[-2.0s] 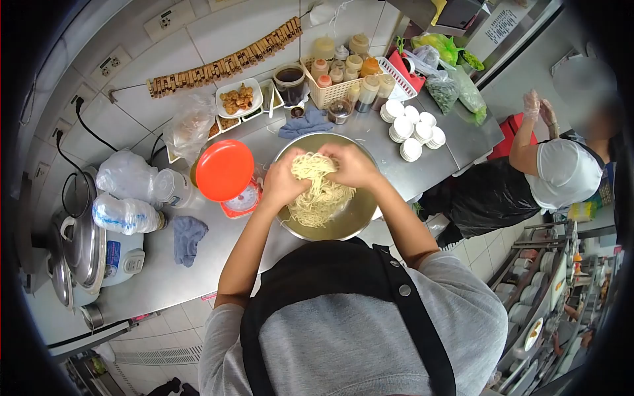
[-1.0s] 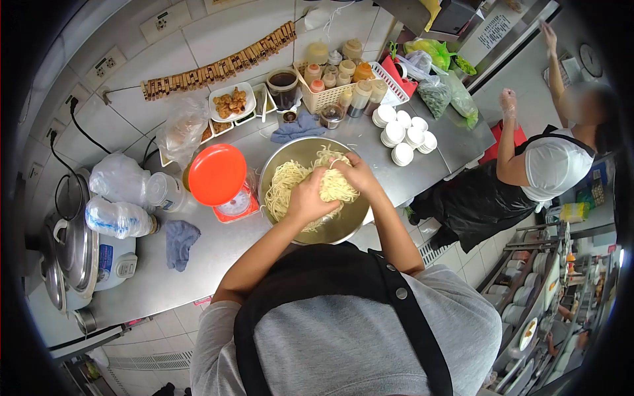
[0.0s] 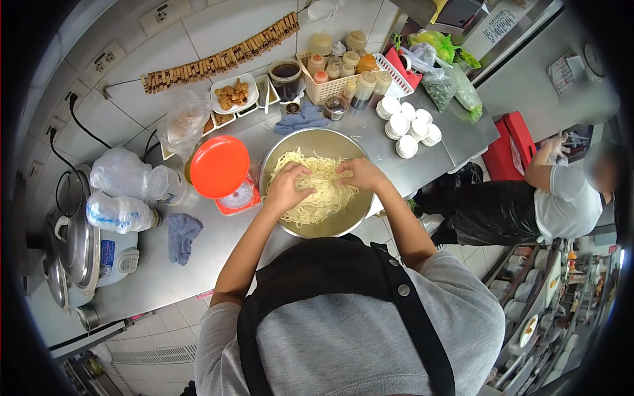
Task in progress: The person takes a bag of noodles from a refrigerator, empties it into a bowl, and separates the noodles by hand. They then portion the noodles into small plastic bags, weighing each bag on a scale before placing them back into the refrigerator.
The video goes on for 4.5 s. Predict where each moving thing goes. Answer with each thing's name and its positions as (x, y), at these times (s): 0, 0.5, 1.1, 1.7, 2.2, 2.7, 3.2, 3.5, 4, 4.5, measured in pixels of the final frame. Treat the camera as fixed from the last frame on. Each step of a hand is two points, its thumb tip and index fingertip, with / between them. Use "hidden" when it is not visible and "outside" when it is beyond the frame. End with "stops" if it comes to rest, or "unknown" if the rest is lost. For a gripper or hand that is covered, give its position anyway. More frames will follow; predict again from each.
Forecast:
pile of yellow noodles: (316, 188) (314, 188) (324, 182) (314, 184) (321, 188) (314, 191) (317, 181) (312, 192) (303, 196) (307, 198)
left hand: (314, 191)/(309, 175) (309, 193)/(304, 178) (318, 177)/(324, 155) (309, 198)/(303, 170) (308, 173)/(305, 156) (298, 204)/(285, 168) (306, 188)/(292, 161) (318, 199)/(310, 175) (266, 211)/(263, 203) (286, 194)/(280, 186)
right hand: (340, 189)/(335, 173) (321, 197)/(321, 183) (339, 177)/(341, 157) (327, 193)/(322, 171) (337, 157)/(342, 150) (332, 184)/(332, 164) (333, 177)/(335, 158) (345, 188)/(341, 179) (282, 177)/(287, 169) (325, 198)/(314, 188)

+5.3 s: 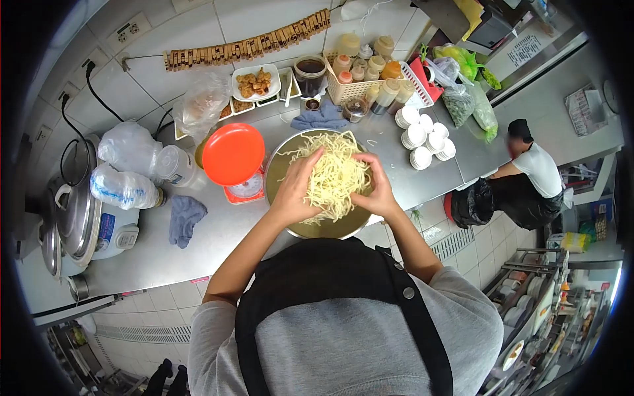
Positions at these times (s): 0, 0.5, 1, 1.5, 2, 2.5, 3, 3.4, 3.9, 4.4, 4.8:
pile of yellow noodles: (331, 175) (322, 188) (328, 183) (322, 181) (329, 177) (320, 183) (323, 179) (328, 181) (326, 177) (327, 183) (324, 182)
left hand: (324, 204)/(324, 151) (322, 208)/(312, 159) (317, 197)/(317, 165) (313, 204)/(308, 168) (325, 175)/(325, 139) (310, 196)/(310, 172) (314, 202)/(311, 173) (320, 188)/(316, 150) (329, 165)/(316, 152) (317, 189)/(301, 168) (332, 196)/(322, 162)
right hand: (348, 192)/(351, 162) (332, 181)/(342, 165) (354, 182)/(359, 166) (338, 195)/(339, 172) (352, 172)/(356, 153) (326, 196)/(321, 185) (325, 187)/(321, 178) (350, 157)/(351, 147) (342, 163)/(336, 157) (348, 179)/(349, 164) (329, 174)/(334, 147)

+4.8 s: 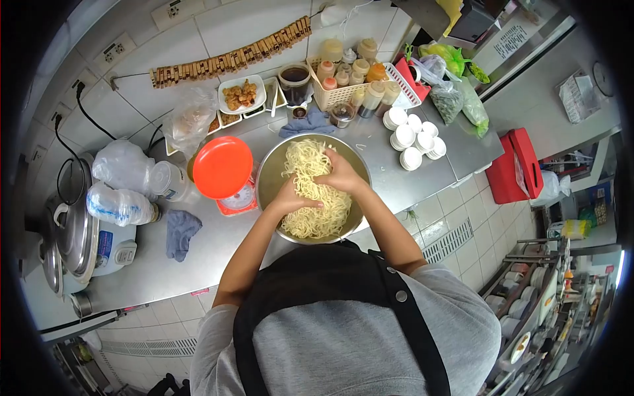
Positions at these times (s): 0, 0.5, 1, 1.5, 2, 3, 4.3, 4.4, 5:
pile of yellow noodles: (314, 189) (309, 189) (321, 185) (318, 190) (322, 178) (312, 191) (314, 189) (315, 186) (322, 188)
left hand: (321, 203)/(310, 170) (300, 212)/(282, 183) (311, 194)/(299, 161) (313, 204)/(302, 164) (320, 187)/(309, 149) (287, 132)/(287, 131) (306, 189)/(299, 162) (315, 191)/(305, 158) (312, 204)/(311, 175)
right hand: (317, 181)/(320, 155) (328, 198)/(337, 180) (333, 174)/(332, 164) (338, 197)/(340, 188) (337, 187)/(341, 176) (362, 143)/(362, 138) (327, 188)/(339, 170) (320, 189)/(330, 167) (343, 190)/(338, 172)

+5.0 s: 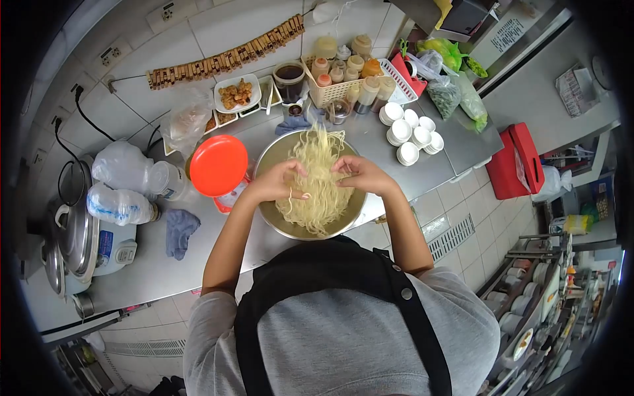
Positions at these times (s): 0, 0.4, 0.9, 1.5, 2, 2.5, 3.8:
pile of yellow noodles: (316, 183) (312, 183) (311, 174) (308, 186) (308, 187) (302, 194) (302, 189)
left hand: (306, 199)/(304, 171) (313, 201)/(293, 162) (295, 177)/(296, 147) (304, 203)/(289, 159) (296, 186)/(294, 172) (280, 182)/(279, 162) (84, 181)/(82, 185)
right hand: (336, 185)/(332, 167) (315, 185)/(321, 169) (323, 179)/(326, 152) (317, 193)/(320, 168) (329, 199)/(328, 179) (309, 173)/(302, 161) (311, 190)/(303, 175)

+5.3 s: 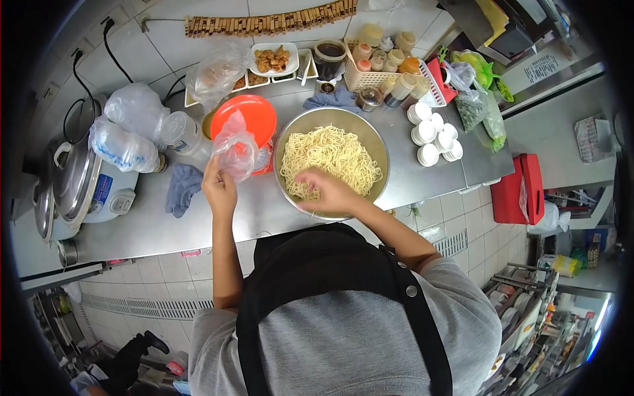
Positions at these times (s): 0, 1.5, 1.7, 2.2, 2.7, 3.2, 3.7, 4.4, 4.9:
pile of yellow noodles: (330, 162) (320, 169) (322, 169) (322, 166) (322, 157) (321, 152) (323, 155) (329, 148) (322, 156)
small clear plastic bag: (236, 148) (175, 206) (175, 195) (179, 194) (187, 187) (180, 191) (187, 186) stops
left hand: (222, 172)/(220, 154) (185, 223)/(164, 216) (184, 213)/(163, 205) (188, 211)/(168, 202) (196, 206)/(176, 194) (187, 209)/(168, 199) (193, 205)/(174, 194) (195, 199)/(175, 188) (197, 205)/(177, 194)
right hand: (305, 192)/(306, 176) (339, 168)/(325, 157) (354, 149)/(337, 135) (342, 167)/(336, 158) (340, 163)/(324, 154) (367, 115)/(354, 103) (339, 166)/(331, 141) (389, 101)/(375, 79) (346, 152)/(335, 126)

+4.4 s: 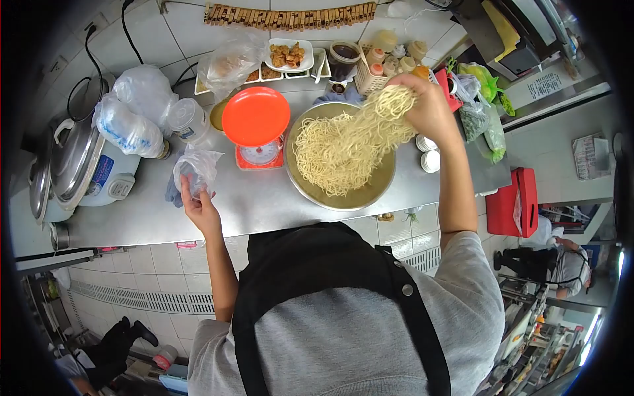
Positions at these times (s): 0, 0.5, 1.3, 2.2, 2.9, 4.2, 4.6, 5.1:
pile of yellow noodles: (349, 145) (334, 153) (352, 136) (340, 151) (335, 149) (334, 154) (347, 146) (335, 154)
small clear plastic bag: (196, 171) (196, 174) (186, 170) (207, 150) (239, 141) (224, 122) (216, 125) (280, 99)
red kitchen scale: (257, 127) (257, 127) (257, 127) (249, 136) stops
left hand: (202, 188)/(182, 174) (203, 193)/(183, 181) (203, 183)/(179, 175) (272, 136)/(226, 138) (249, 179)/(241, 161) (230, 147)/(207, 134) (225, 148)/(202, 134) (277, 123)/(260, 104)
right hand: (409, 105)/(397, 83) (357, 152)/(348, 125) (387, 91)/(389, 74) (364, 123)/(363, 102) (299, 180)/(318, 115) (339, 163)/(348, 123) (376, 129)/(377, 99) (348, 160)/(342, 135)

